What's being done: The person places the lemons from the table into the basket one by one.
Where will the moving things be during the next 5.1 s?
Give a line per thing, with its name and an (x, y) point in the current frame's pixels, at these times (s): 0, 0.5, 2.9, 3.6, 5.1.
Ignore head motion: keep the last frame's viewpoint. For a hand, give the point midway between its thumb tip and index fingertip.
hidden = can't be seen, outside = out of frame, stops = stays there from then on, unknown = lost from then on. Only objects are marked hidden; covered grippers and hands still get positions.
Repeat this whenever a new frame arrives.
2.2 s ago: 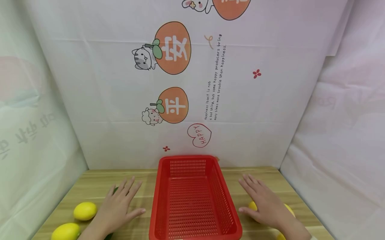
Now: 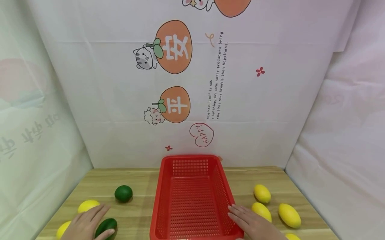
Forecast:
dark green lemon: (106, 229) (106, 229) (109, 227) (122, 213) (157, 197)
left hand: (117, 218) (119, 224) (121, 228) (130, 213) (167, 197)

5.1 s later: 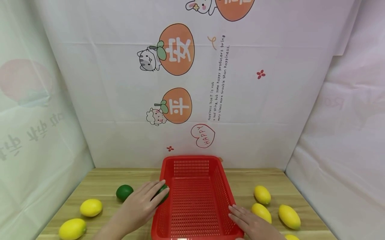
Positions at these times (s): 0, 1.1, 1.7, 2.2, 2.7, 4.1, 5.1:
dark green lemon: (159, 195) (177, 194) (183, 197) (184, 200) (185, 203) (181, 192) (178, 183)
left hand: (168, 195) (186, 196) (192, 201) (193, 204) (194, 208) (192, 208) (186, 208)

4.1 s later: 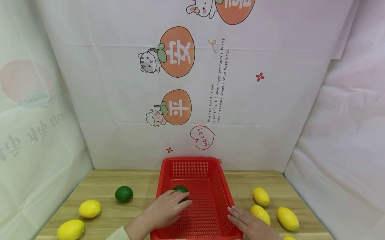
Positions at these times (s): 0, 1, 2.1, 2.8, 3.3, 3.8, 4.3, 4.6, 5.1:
dark green lemon: (180, 193) (178, 183) stops
left hand: (191, 209) (185, 209) (160, 201) (128, 204) (108, 211) (89, 219) (85, 226) (85, 229) (85, 230)

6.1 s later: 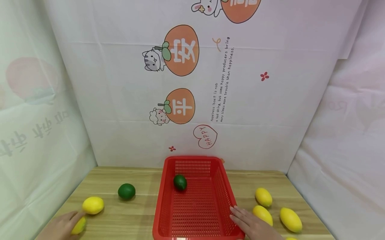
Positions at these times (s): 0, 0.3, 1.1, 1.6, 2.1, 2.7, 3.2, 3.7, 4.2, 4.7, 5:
yellow lemon: (75, 225) (77, 221) (101, 206) (113, 203) (122, 200) (139, 195) (153, 194) (165, 194) (176, 195) (183, 195) (186, 194)
left hand: (86, 225) (88, 223) (111, 206) (122, 205) (131, 202) (149, 197) (165, 196) (175, 197) (184, 198) (192, 197) (195, 198)

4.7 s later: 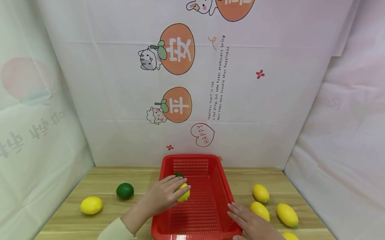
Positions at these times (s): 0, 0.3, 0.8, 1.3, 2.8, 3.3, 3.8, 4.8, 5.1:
yellow lemon: (181, 193) (184, 192) (184, 193) (186, 197) (209, 191) stops
left hand: (190, 195) (193, 195) (193, 197) (191, 196) (188, 195) (185, 195) (179, 194) (161, 191) (155, 189)

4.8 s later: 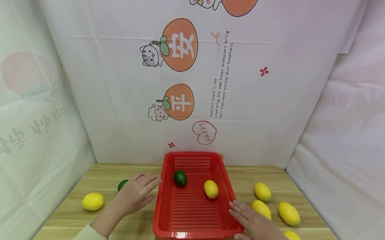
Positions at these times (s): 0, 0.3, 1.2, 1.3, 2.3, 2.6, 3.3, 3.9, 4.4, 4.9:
left hand: (163, 189) (156, 187) (144, 186) (143, 186) (138, 188) stops

